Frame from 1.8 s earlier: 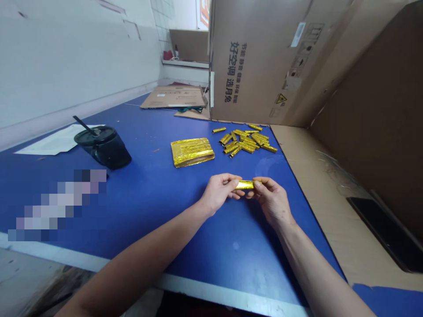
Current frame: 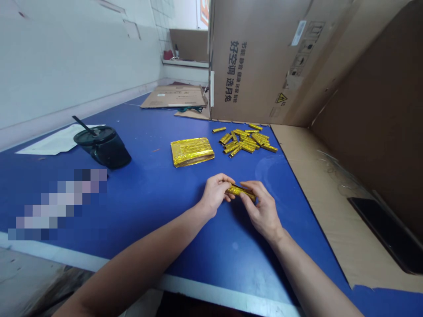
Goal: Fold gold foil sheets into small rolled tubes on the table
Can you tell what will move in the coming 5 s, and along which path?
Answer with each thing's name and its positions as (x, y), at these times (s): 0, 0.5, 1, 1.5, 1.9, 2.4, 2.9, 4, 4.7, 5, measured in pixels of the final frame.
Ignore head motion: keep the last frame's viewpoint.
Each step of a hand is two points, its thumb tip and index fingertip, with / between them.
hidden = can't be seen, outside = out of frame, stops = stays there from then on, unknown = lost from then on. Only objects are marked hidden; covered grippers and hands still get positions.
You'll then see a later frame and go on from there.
rolled gold foil tube: (241, 192) (236, 191) (238, 189) (240, 189) (239, 189) (240, 188) (242, 192) (246, 184) (241, 185) (241, 187)
left hand: (232, 186)/(234, 183) (236, 190)/(238, 189) (237, 189)/(242, 185) (239, 192)/(246, 190) (239, 192)/(245, 189) (239, 189)/(242, 186) (241, 191)/(247, 187) (238, 181)/(237, 177) (242, 187)/(241, 180) (243, 188)/(243, 183)
right hand: (243, 194)/(239, 186) (240, 196)/(236, 189) (244, 191)/(240, 189) (244, 192)/(242, 189) (245, 192)/(242, 193) (244, 193)/(238, 188) (246, 190)/(242, 191) (249, 187)/(250, 179) (250, 187)/(252, 180) (251, 187)/(251, 183)

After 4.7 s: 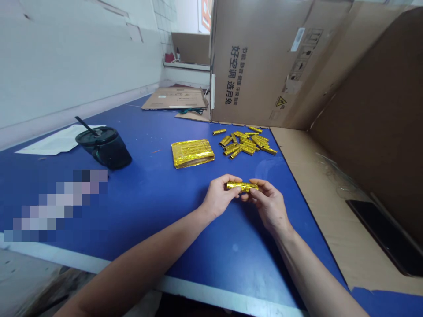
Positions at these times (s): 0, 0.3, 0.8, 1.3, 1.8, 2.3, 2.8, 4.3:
left hand: (242, 188)/(242, 182) (243, 189)/(243, 185) (239, 184)/(239, 183) (242, 188)/(243, 185) (239, 182)/(238, 183) (242, 185)/(242, 183) (239, 179)/(237, 178) (243, 185)/(242, 182)
right hand: (251, 189)/(252, 181) (251, 188)/(251, 185) (250, 188)/(249, 185) (245, 190)/(245, 188) (251, 187)/(250, 185) (248, 189)/(247, 185) (255, 185)/(255, 181) (248, 190)/(246, 186)

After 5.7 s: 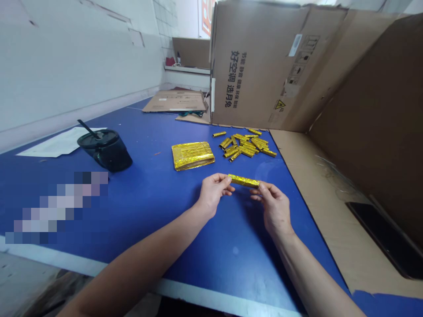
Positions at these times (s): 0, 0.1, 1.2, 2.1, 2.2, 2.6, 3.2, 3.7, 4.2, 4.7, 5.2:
rolled gold foil tube: (243, 180) (243, 181) (244, 185) (241, 190) stops
left hand: (234, 178)/(231, 180) (235, 179)/(233, 181) (243, 191)/(238, 172) (242, 192)/(245, 187) (242, 192)/(246, 187) (242, 192)/(247, 187) (243, 193)/(247, 189) (242, 191)/(244, 186) (243, 188)/(243, 187) (240, 185)/(239, 186) (238, 181)/(236, 184)
right hand: (260, 185)/(257, 184) (259, 185)/(256, 184) (254, 188)/(252, 186) (248, 192)/(245, 191) (249, 191)/(246, 191) (248, 191)/(246, 191) (248, 192)/(245, 192) (251, 189)/(249, 190) stops

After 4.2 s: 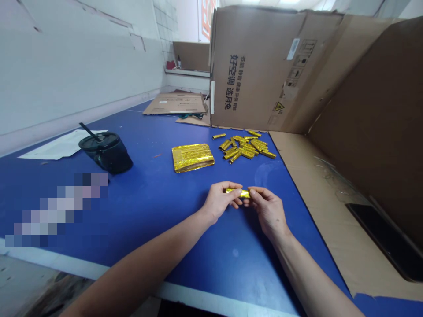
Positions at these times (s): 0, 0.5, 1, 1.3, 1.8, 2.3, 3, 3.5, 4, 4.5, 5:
left hand: (242, 190)/(243, 189) (240, 187)/(239, 188) (238, 183)/(236, 186) (237, 183)/(235, 186) (237, 183)/(235, 187) (237, 185)/(236, 185) (236, 183)/(235, 186) (231, 182)/(231, 183) (232, 184)/(231, 187) (234, 184)/(232, 179) (237, 185)/(235, 182)

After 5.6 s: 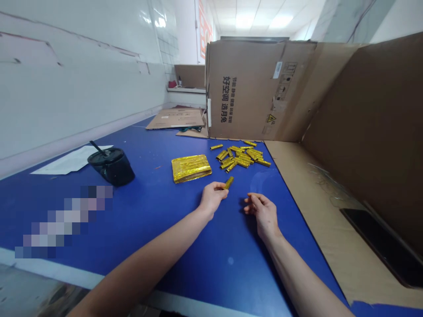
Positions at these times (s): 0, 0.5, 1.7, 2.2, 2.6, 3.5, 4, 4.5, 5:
rolled gold foil tube: (228, 184) (234, 166) (230, 166) stops
gold foil sheet with tan paper backing: (191, 166) (191, 166) (194, 166) (217, 221) (223, 225) (223, 212) (222, 214) (223, 208) (229, 209)
left hand: (228, 190)/(227, 186) (235, 179)/(235, 175) (196, 168)/(197, 169) (224, 197)/(223, 200) (223, 249)/(228, 224) (224, 213)/(222, 211) (222, 214)/(215, 204) (220, 207)/(219, 204) (223, 202)/(218, 204)
right hand: (250, 193)/(249, 194) (249, 194)/(246, 195) (249, 195)/(247, 196) (253, 194)/(251, 194) (250, 194)/(249, 194) (237, 206)/(235, 207) (236, 207)/(237, 213) (242, 199)/(247, 187) (246, 197)/(245, 199)

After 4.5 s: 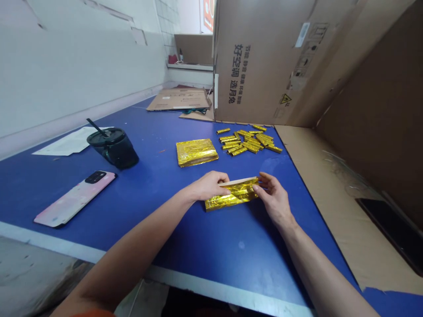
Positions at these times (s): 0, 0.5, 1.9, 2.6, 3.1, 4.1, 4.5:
gold foil sheet with tan paper backing: (232, 195) (238, 196) (238, 196) (238, 197) (239, 197) (239, 199) (241, 195)
left hand: (230, 193)/(228, 190) (233, 188)/(227, 190) (264, 240)/(257, 201) (263, 235)/(260, 199) (241, 229)/(234, 193) (236, 225)/(230, 191) (237, 196)/(234, 178)
right hand: (254, 186)/(258, 174) (258, 184)/(256, 186) (257, 187)/(256, 195) (240, 199)/(236, 191) (232, 205)/(237, 186) (248, 215)/(253, 192) (240, 234)/(247, 203)

